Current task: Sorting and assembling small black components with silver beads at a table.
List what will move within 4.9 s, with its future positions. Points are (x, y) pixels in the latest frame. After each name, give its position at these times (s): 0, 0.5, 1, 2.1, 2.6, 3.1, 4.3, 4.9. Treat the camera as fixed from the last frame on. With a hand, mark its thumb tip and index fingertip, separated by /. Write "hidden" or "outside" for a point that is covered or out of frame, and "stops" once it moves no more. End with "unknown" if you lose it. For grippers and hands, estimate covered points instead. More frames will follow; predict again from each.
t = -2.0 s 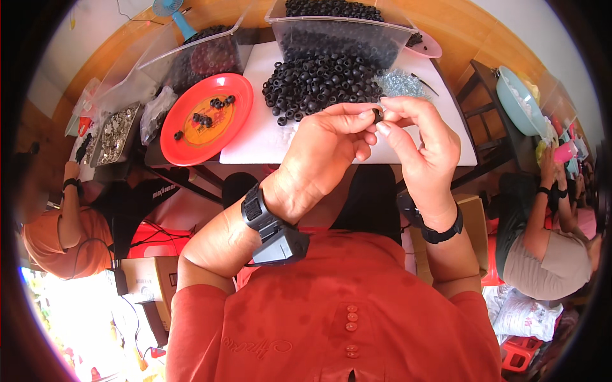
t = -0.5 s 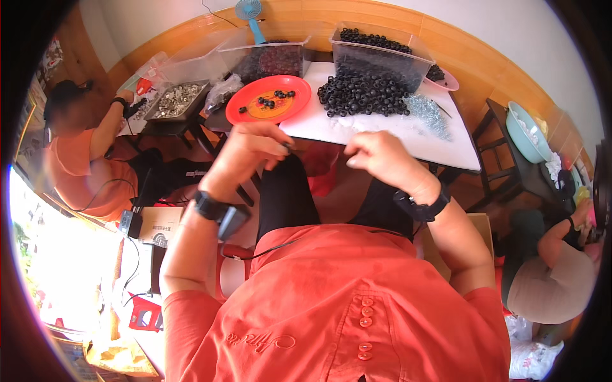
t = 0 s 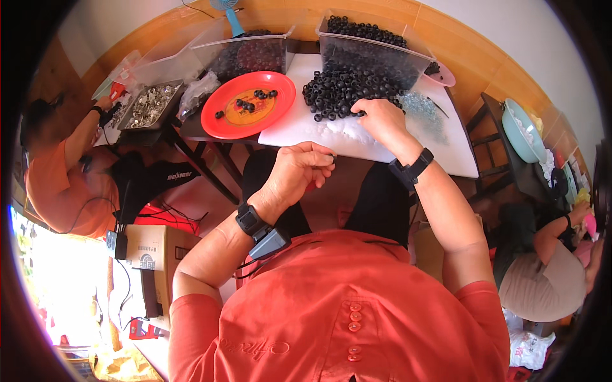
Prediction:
black hollow plastic bead: (333, 159) (350, 131) (343, 131) (339, 119) (336, 119) (341, 121) (350, 128) (356, 129)
left hand: (327, 158)/(330, 154) (344, 130)/(348, 128) (338, 130)/(341, 128) (332, 119)/(339, 115) (330, 119)/(338, 116) (334, 121)/(340, 116) (347, 128)/(352, 122) (355, 130)/(357, 125)
right hand: (365, 119)/(356, 112) (365, 119)/(362, 113) (363, 121)/(364, 120) (343, 131)/(350, 127) (353, 132)/(355, 130) (360, 133)/(361, 132) (366, 134)/(370, 132) (364, 120)/(368, 119)

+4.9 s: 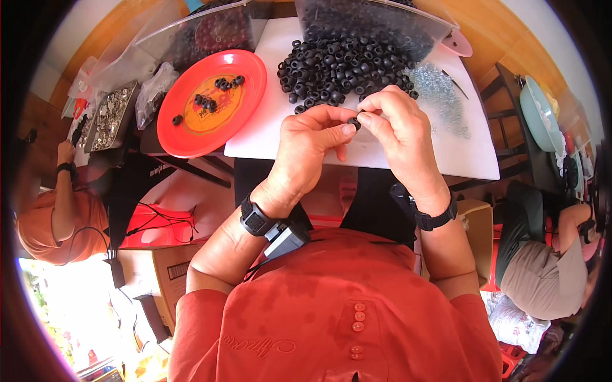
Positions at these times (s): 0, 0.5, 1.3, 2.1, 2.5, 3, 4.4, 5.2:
black hollow plastic bead: (354, 124) (350, 123) (350, 125) (352, 128) (354, 130) (351, 133) (374, 158) hidden
left hand: (352, 126)/(354, 118) (346, 123)/(349, 117) (346, 123)/(349, 116) (347, 127)/(350, 122) (349, 131)/(347, 126) (348, 132)/(350, 127) (364, 151)/(366, 161) (305, 100)/(306, 89)
right hand: (364, 114)/(371, 113) (359, 116)/(362, 116) (357, 112)/(360, 114) (367, 130)/(369, 127) (363, 134)/(369, 132) (362, 126)/(372, 133) (361, 161)/(377, 155) (414, 126)/(413, 124)

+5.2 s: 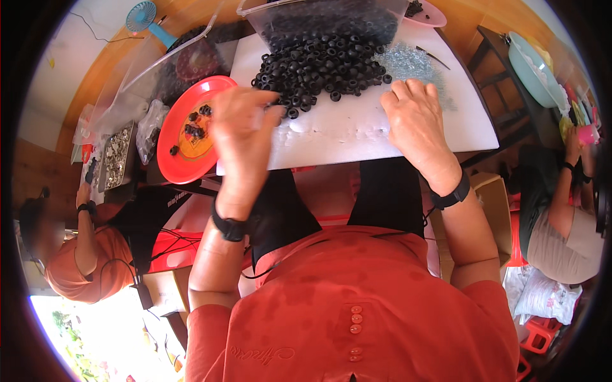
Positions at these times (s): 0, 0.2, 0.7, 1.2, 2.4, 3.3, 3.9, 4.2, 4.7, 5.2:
black hollow plastic bead: (336, 95) (337, 100) (340, 112) (343, 125) (311, 128) (325, 123) (326, 125) stops
left hand: (276, 111)/(272, 101) (332, 107)/(335, 101) (340, 110)/(340, 109) (340, 128)/(342, 119) (310, 134)/(314, 123) (319, 127)/(326, 115) (322, 126)/(329, 116) (325, 129)/(331, 121) (323, 126)/(326, 122) (322, 130)/(325, 123)
right hand: (394, 110)/(392, 109) (396, 109)/(392, 108) (398, 112)/(394, 111) (354, 118)/(353, 114) (333, 103)/(328, 94) (358, 111)/(356, 106) (351, 117)/(353, 111) (335, 115)/(340, 111) (329, 120)/(334, 119) (342, 127)/(335, 121)

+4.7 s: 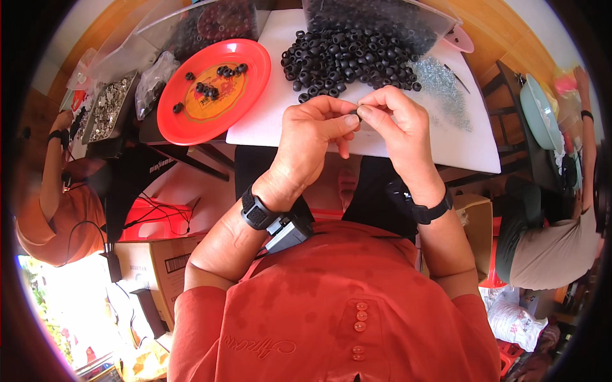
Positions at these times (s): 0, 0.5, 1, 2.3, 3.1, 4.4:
black hollow plastic bead: (355, 116) (357, 119) (356, 119) (367, 134) (363, 136) (369, 141)
left hand: (354, 115)/(356, 112) (352, 119)/(355, 113) (353, 117)/(353, 115) (358, 127)/(361, 136) (357, 130)/(363, 135) (363, 150)/(369, 138)
right hand: (363, 110)/(368, 111) (374, 120)/(372, 113) (361, 126)/(371, 124) (356, 132)/(370, 133) (355, 131)/(368, 134) (381, 140)/(389, 140)

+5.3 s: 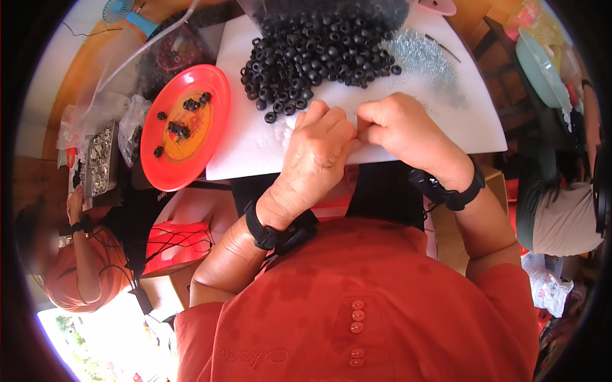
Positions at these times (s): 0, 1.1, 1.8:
left hand: (351, 144)/(349, 139) (392, 92)/(425, 58) (354, 119)/(378, 94)
right hand: (367, 132)/(368, 132) (393, 147)/(398, 146) (388, 149)/(397, 150)

